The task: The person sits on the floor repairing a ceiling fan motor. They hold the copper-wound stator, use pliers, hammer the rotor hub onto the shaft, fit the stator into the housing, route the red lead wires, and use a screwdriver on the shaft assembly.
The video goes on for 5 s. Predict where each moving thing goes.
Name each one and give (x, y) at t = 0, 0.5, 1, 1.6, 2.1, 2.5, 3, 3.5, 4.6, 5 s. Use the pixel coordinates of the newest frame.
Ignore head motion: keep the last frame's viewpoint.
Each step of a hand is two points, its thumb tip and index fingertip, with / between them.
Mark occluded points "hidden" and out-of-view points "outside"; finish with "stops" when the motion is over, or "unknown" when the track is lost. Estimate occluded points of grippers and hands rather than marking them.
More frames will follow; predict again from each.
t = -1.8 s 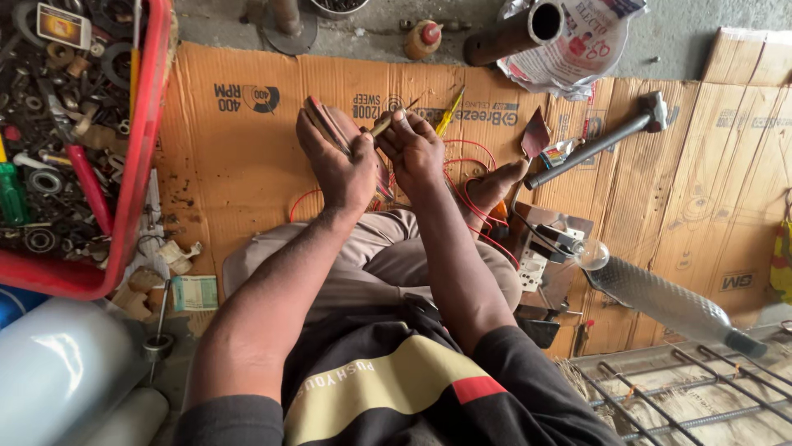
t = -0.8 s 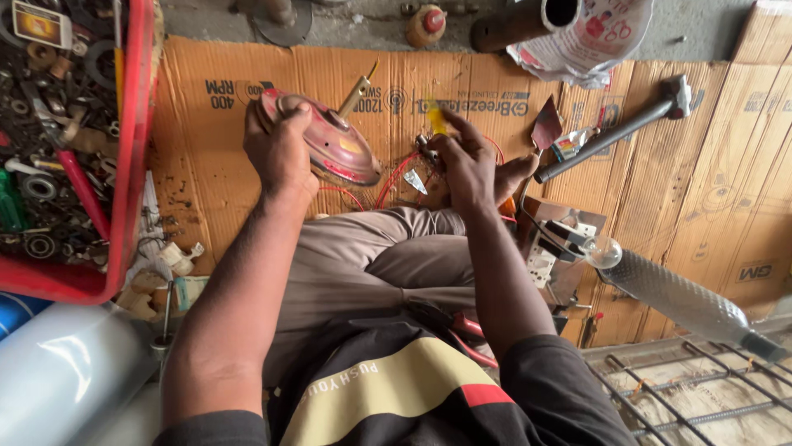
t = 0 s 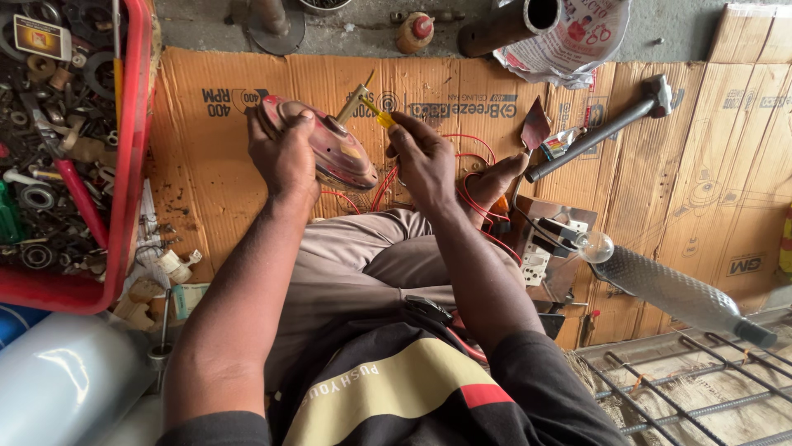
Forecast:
yellow screwdriver: (381, 115) (390, 130) (378, 129) (388, 157) (387, 147) (406, 151) (455, 79) (479, 117) (456, 138) (456, 138)
left hand: (306, 114)/(283, 103) (336, 122)/(293, 85) (331, 134)/(277, 90) (340, 143)/(285, 90) (343, 144)/(303, 87) (350, 151)/(307, 92) (325, 150)/(274, 107) (316, 129)/(295, 134) (183, 228)/(188, 227) (369, 225)/(374, 233)
right hand: (396, 129)/(393, 115) (394, 141)/(386, 134) (375, 136)/(378, 130) (384, 136)/(378, 141) (375, 160)/(374, 134) (383, 115)/(392, 128) (449, 67)/(447, 75) (473, 123)/(487, 113) (473, 163)/(472, 155) (385, 236)/(382, 223)

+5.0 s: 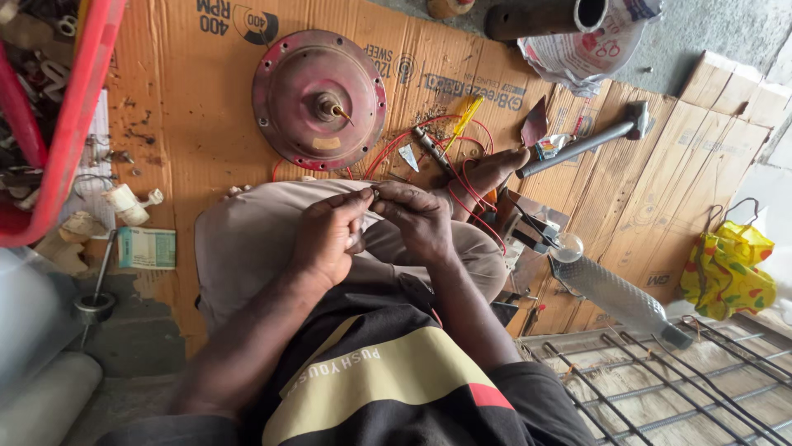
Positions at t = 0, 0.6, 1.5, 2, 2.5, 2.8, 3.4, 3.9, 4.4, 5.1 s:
maroon fan motor housing with shaft: (319, 100) (319, 100) (307, 107) (299, 100) (298, 100) (301, 102) (311, 105) (316, 109) stops
short steel shaft rod: (434, 151) (434, 151) (434, 151) (434, 151) (434, 151) (434, 151) (422, 137) (465, 120) (405, 117) (423, 116)
left hand: (365, 193)/(368, 202) (256, 104)/(240, 104) (250, 97)/(248, 76) (243, 91)/(238, 73) (246, 91)/(239, 74) (251, 92)/(247, 74) (267, 101)/(260, 90) (306, 121)/(267, 107) (306, 122)/(256, 114) (311, 119)/(258, 106)
right hand: (377, 207)/(376, 193) (367, 145)/(364, 142) (344, 149)/(339, 149) (343, 140)/(345, 141) (344, 136)/(348, 144) (348, 132)/(354, 144) (412, 119)/(422, 116) (472, 101)/(478, 85) (422, 94)/(467, 57) (421, 110)/(470, 69)

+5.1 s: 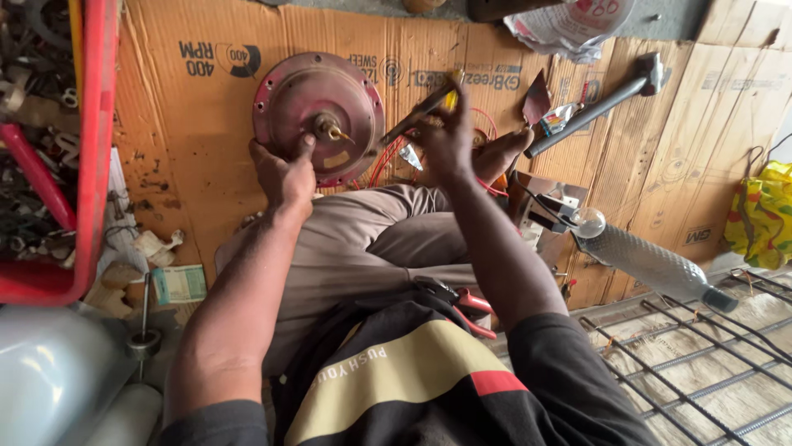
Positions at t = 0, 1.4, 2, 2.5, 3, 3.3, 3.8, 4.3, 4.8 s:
maroon fan motor housing with shaft: (318, 120) (322, 112) (330, 109) (327, 110) (328, 108) (324, 111) (322, 117) stops
short steel shaft rod: (417, 114) (432, 119) stops
left hand: (309, 134)/(258, 131) (322, 119)/(274, 118) (176, 203)/(170, 203) (166, 193)/(160, 184) (170, 188)/(161, 186) (174, 190)/(161, 188) (262, 192)/(259, 188) (370, 218)/(365, 198) (337, 195)/(337, 187)
right hand: (415, 108)/(458, 57) (391, 119)/(404, 136) (390, 124)/(406, 133) (391, 124)/(403, 138) (391, 120)/(402, 131) (385, 125)/(396, 127) (368, 151)/(375, 159) (382, 214)/(370, 201) (366, 198)/(359, 184)

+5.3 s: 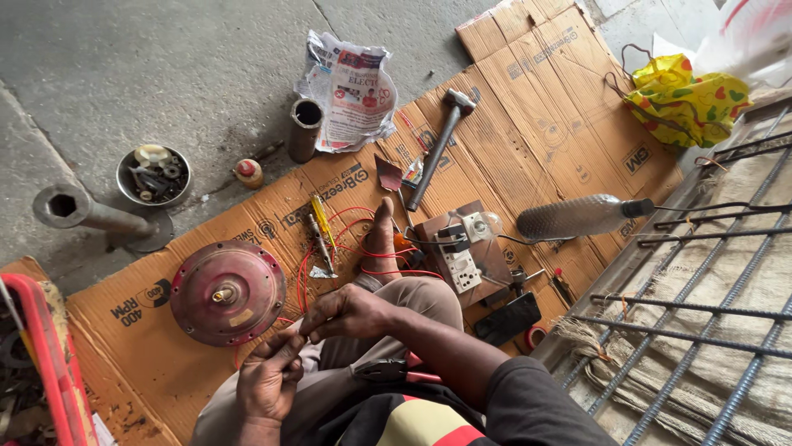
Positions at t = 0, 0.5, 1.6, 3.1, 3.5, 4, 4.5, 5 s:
maroon fan motor housing with shaft: (228, 294) (228, 294) (239, 286) (248, 278) (247, 278) (254, 265) stops
left hand: (294, 343)/(292, 334) (288, 338)/(277, 332) (272, 294)/(195, 299) (229, 309)/(215, 298) (230, 308)/(216, 299) (233, 290)/(220, 283) (237, 283)/(225, 278) (237, 283)/(225, 279)
right hand: (315, 341)/(304, 333) (324, 323)/(319, 323) (324, 275)/(320, 268) (291, 258)/(309, 270) (293, 262)/(307, 267) (299, 254)/(315, 256) (304, 245)/(319, 248) (305, 248)/(321, 252)

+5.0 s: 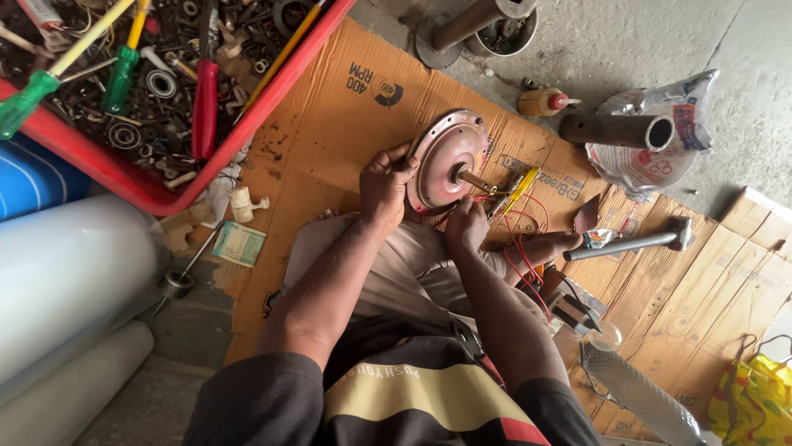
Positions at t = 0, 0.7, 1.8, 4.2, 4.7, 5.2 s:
maroon fan motor housing with shaft: (448, 161) (444, 163) (427, 160) (426, 168) stops
yellow screwdriver: (520, 190) (520, 190) (530, 179) (536, 257) (515, 250) (525, 251)
left hand: (417, 156)/(412, 142) (406, 154)/(401, 138) (383, 181)/(382, 168) unknown
right hand: (467, 188)/(466, 201) (461, 187)/(461, 196) (519, 165)/(529, 167) (533, 264)/(536, 249) (514, 255)/(514, 241) (512, 252)/(518, 234)

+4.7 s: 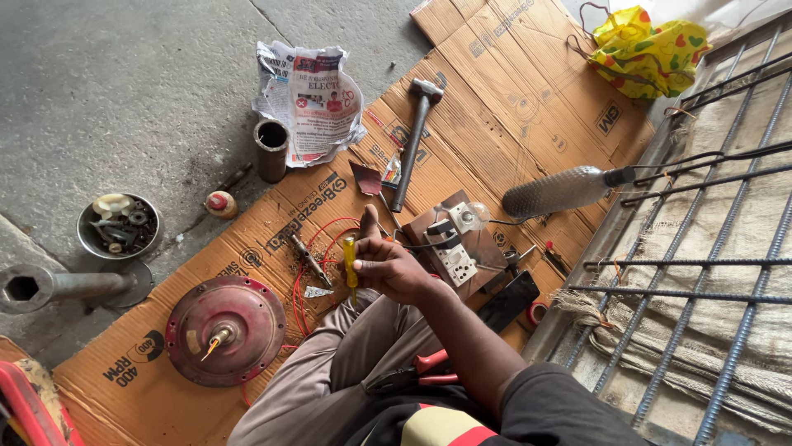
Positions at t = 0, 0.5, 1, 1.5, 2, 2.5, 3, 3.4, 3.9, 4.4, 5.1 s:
maroon fan motor housing with shaft: (226, 331) (226, 331) (226, 331) (226, 331) (226, 331) (227, 328) (237, 320) (236, 321) (235, 319) (236, 317) (240, 311)
yellow screwdriver: (350, 264) (346, 264) (281, 355) (300, 344) (309, 345) (364, 272) (379, 256) (310, 274) (316, 251) (289, 257) (277, 260)
small screw: hidden hidden hidden (277, 377) (278, 382) (286, 345) (292, 315) (297, 294) (297, 269) (269, 272) hidden
right hand: (359, 262)/(349, 254) (347, 273)/(336, 255) (272, 382)/(262, 375) (290, 378)/(279, 372) (303, 385)/(290, 379) (338, 293)/(332, 279) (351, 266)/(345, 256) (302, 293)/(300, 286) (298, 271)/(296, 264) (269, 269)/(269, 262) (254, 265)/(278, 261)

